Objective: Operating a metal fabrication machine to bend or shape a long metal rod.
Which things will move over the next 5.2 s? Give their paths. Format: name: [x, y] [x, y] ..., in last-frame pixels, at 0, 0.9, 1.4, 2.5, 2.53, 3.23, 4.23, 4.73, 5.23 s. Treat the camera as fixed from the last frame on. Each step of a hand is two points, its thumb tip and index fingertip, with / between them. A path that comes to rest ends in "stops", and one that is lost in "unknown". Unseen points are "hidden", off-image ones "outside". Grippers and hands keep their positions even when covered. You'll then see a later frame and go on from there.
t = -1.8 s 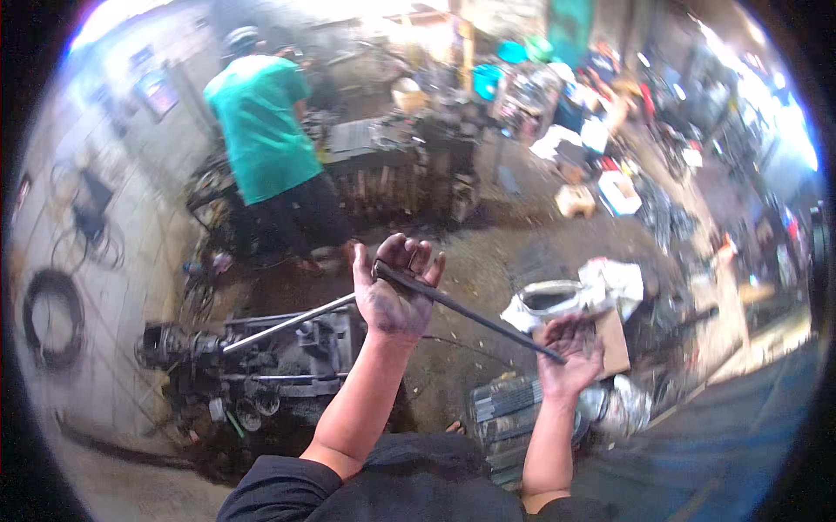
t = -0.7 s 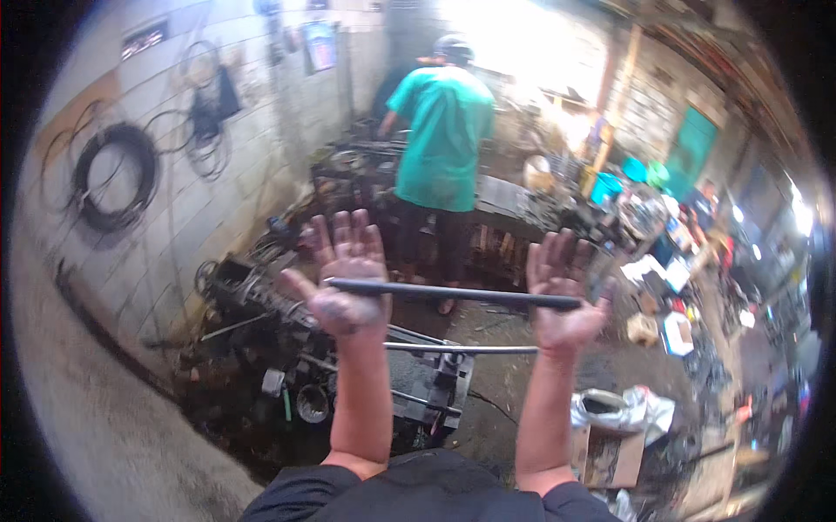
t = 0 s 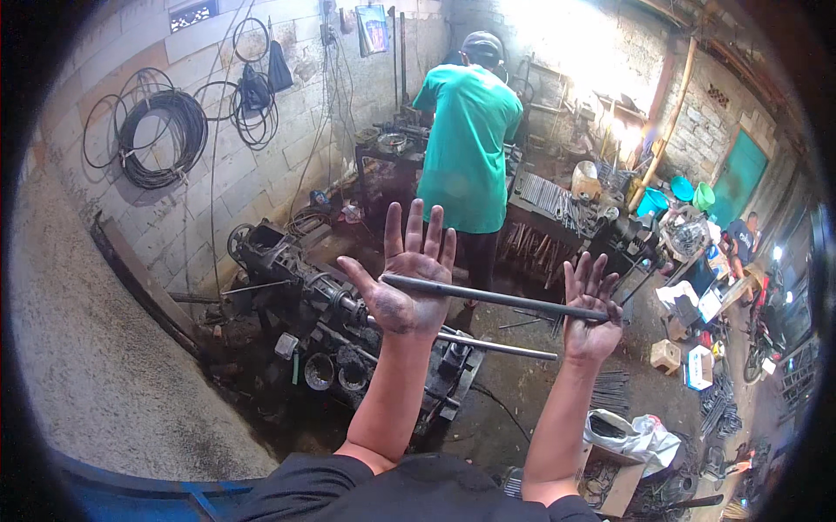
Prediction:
dark steel rod: [496, 298] [498, 404] [492, 393] [490, 400] [491, 401] [460, 370] [430, 352] [427, 351] [413, 336]
long silver handle bar: [477, 343] [477, 343] [477, 343] [477, 343] [477, 343] [477, 343] [463, 339] stops
left hand: [336, 259]/[396, 204] [422, 364]/[422, 366] [413, 366]/[420, 356] [413, 366]/[415, 358] [414, 366]/[415, 358] [387, 341]/[387, 343] [396, 330]/[403, 334] [396, 328]/[404, 333] [469, 411]/[465, 375]
right hand: [629, 299]/[613, 268] [519, 410]/[509, 408] [510, 398]/[500, 394] [510, 411]/[500, 406] [509, 411]/[499, 406] [483, 374]/[491, 377] [446, 439]/[453, 435] [465, 383]/[466, 375] [475, 292]/[465, 288]

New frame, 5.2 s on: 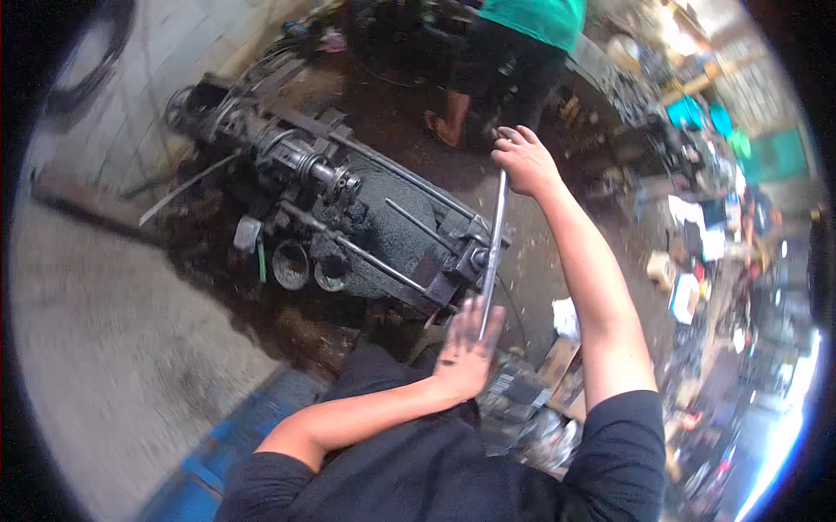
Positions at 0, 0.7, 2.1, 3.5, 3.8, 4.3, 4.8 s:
long silver handle bar: [495, 245] [462, 246] [469, 249] [461, 263] stops
pink-handled toothbrush: hidden hidden hidden [426, 338] [420, 343] [410, 333] [366, 315]
small wooden-handled brush: hidden hidden hidden hidden hidden [385, 294] [397, 198]
left hand: [489, 354]/[492, 311] [382, 301]/[373, 300] [368, 224]/[366, 218] [431, 322]/[416, 321] [429, 322]/[418, 319] [379, 296]/[379, 283] [382, 192]/[390, 192]
right hand: [513, 173]/[499, 164] [536, 195]/[536, 189] [560, 270]/[565, 266] [418, 343]/[420, 350] [411, 353]/[410, 357] [395, 343]/[394, 339] [351, 337]/[350, 330]

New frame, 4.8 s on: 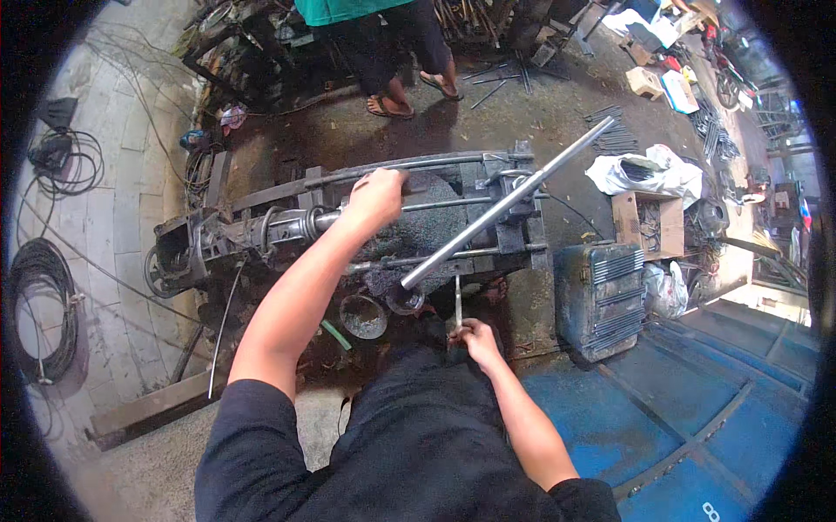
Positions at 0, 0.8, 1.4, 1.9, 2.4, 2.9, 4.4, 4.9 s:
pink-handled toothbrush: [458, 303] [465, 314] [462, 310] [475, 280] [465, 264] [436, 238] [446, 235] [429, 230]
small wooden-handled brush: [410, 187] [426, 196] [422, 202] [423, 200] [423, 202] [425, 202] [427, 202] [396, 241]
left hand: [394, 193]/[399, 187] [407, 197]/[407, 196] [417, 204]/[414, 199] [417, 206]/[416, 200] [417, 205]/[416, 200] [417, 206]/[415, 200] [417, 207]/[419, 200] [395, 249]/[390, 241]
right hand: [460, 331]/[455, 326] [468, 345]/[464, 340] [465, 338]/[461, 332] [481, 292]/[472, 295] [467, 267]/[461, 270] [449, 263]/[447, 256] [455, 260]/[452, 256] [444, 250]/[441, 247]

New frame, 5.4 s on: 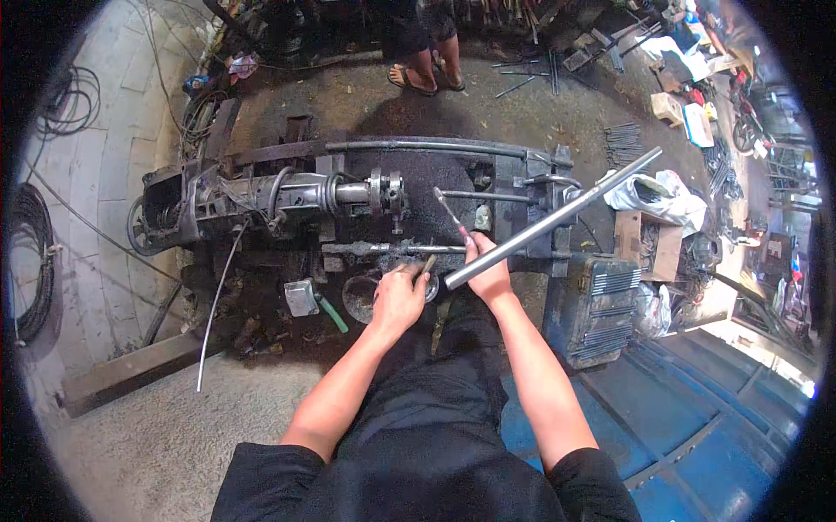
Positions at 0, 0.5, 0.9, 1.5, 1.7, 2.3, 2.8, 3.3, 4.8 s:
pink-handled toothbrush: [455, 219] [464, 226] [472, 221] [476, 223] [474, 225] [472, 233] [459, 224] [481, 213] hidden
small wooden-handled brush: [427, 268] [431, 264] [430, 265] [431, 268] [431, 270] [429, 276] [429, 278] [429, 285] hidden
left hand: [424, 274]/[423, 265] [428, 272]/[426, 265] [428, 272]/[426, 265] [427, 277]/[423, 270] [427, 279]/[423, 271] [426, 284]/[422, 276] [427, 287]/[422, 278] [427, 293]/[423, 284] [515, 265]/[507, 263]
right hand: [473, 238]/[471, 234] [478, 243]/[476, 243] [481, 242]/[478, 245] [484, 255]/[478, 240] [482, 255]/[477, 240] [483, 259]/[480, 252] [470, 250]/[468, 243] [481, 240]/[479, 239] [520, 282]/[526, 266]

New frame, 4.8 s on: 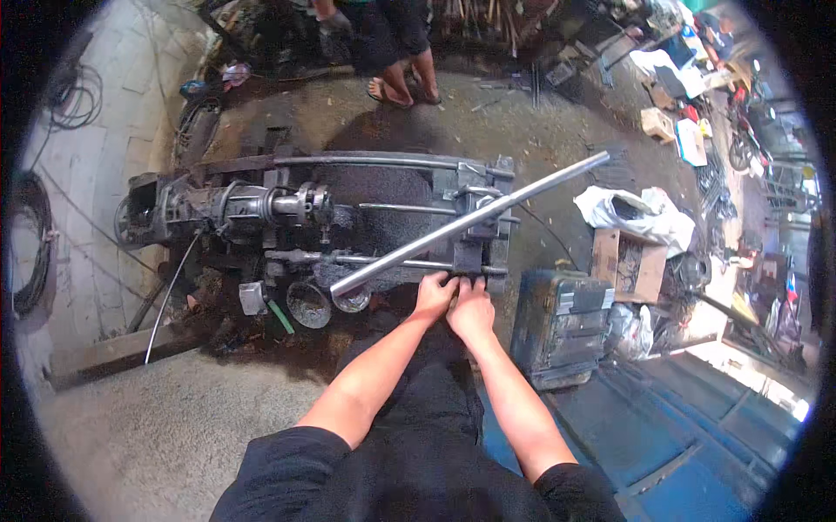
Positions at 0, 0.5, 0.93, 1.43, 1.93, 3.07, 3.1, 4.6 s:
thin metal lever rod: [166, 295] [166, 295] [161, 288] [144, 261] [152, 243] [147, 236] [144, 234] [189, 292]
metal pulley wheel: [125, 224] [125, 224] [125, 224] [127, 223] [150, 213] [144, 215] [144, 214] [132, 223]
left hand: [455, 280]/[449, 279] [257, 314]/[255, 306] [157, 301]/[154, 289] [117, 212]/[117, 205] [145, 193]/[145, 182] [142, 203]/[141, 193] [143, 203]/[141, 193] [140, 230]/[127, 216]
right hand: [456, 298]/[464, 282] [292, 341]/[289, 321] [165, 284]/[166, 286] [147, 251]/[154, 242] [158, 239]/[164, 233] [164, 251]/[168, 236] [161, 248]/[165, 234] [209, 310]/[219, 302]

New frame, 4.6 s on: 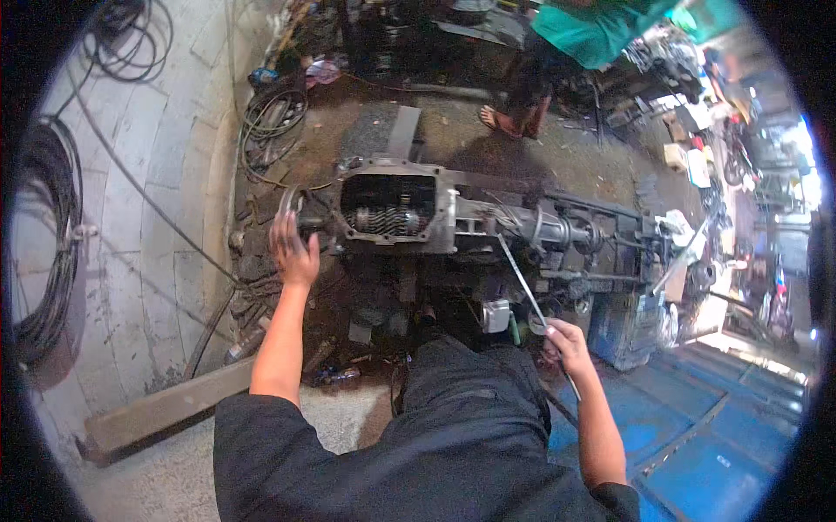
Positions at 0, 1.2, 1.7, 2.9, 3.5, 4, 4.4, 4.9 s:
thin metal lever rod: [538, 313] [538, 321] [543, 320] [519, 315] stops
left hand: [315, 235]/[294, 212] [514, 310]/[526, 293] [517, 313]/[531, 288] [565, 297]/[551, 296] [562, 208]/[552, 205] stops
right hand: [546, 328]/[536, 320] [527, 311]/[515, 303] [540, 297]/[531, 283] [654, 243]/[657, 225] [654, 251]/[652, 234] stops

